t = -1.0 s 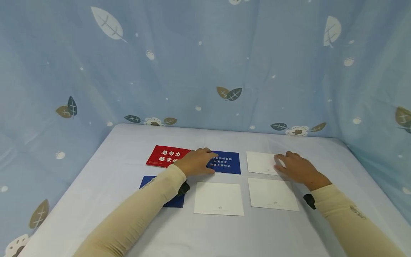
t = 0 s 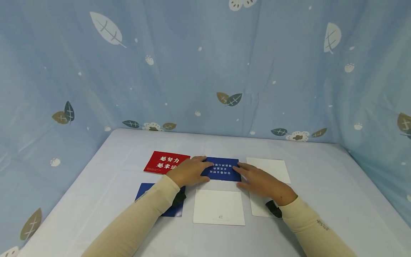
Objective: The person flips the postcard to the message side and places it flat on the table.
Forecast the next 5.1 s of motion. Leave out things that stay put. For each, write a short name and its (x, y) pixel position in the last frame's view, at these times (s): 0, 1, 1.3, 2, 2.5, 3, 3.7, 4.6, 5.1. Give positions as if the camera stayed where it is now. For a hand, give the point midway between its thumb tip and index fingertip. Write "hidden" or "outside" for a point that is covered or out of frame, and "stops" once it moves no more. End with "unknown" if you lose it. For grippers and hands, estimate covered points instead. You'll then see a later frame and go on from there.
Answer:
left hand: (210, 175) (208, 174) (209, 172) (209, 167) (209, 159) (210, 157) (210, 162) (210, 165) (211, 170)
right hand: (235, 178) (236, 177) (236, 175) (239, 170) (242, 165) (240, 160) (239, 164) (236, 172) (236, 174)

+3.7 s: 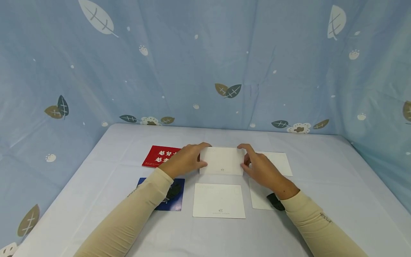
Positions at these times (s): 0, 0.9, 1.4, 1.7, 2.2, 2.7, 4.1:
left hand: (208, 157) (209, 159) (210, 164) (209, 165) (209, 167) (209, 168) (175, 180)
right hand: (238, 158) (236, 166) (236, 168) (236, 170) stops

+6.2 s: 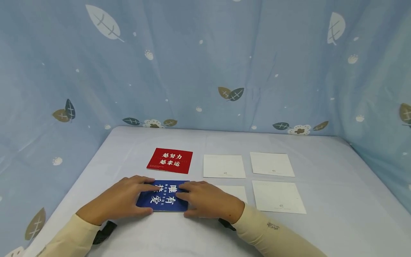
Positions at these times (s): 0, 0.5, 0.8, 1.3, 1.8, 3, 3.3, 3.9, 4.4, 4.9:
blue postcard with large white characters and a white back: (163, 196) (163, 191) (163, 187) (165, 185) (165, 178) (164, 187) (165, 188) (166, 193) stops
left hand: (154, 204) (152, 200) (152, 194) (151, 189) (148, 184) (147, 179) (149, 181) (152, 188) (153, 190) (152, 195)
right hand: (177, 208) (178, 200) (179, 195) (179, 192) (181, 187) (179, 184) (179, 186) (182, 191) (182, 202) (183, 202)

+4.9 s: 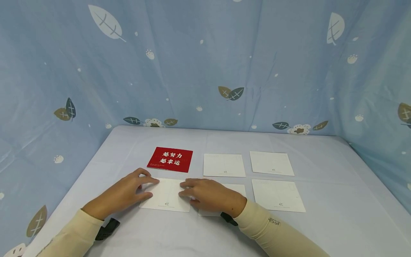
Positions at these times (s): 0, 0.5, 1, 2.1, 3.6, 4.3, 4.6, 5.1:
left hand: (152, 193) (151, 181) (159, 164) (164, 165) (163, 166) (161, 160) (161, 154) (165, 150)
right hand: (183, 200) (181, 201) (181, 202) (182, 202) (187, 170) (189, 162) (192, 158) (192, 155)

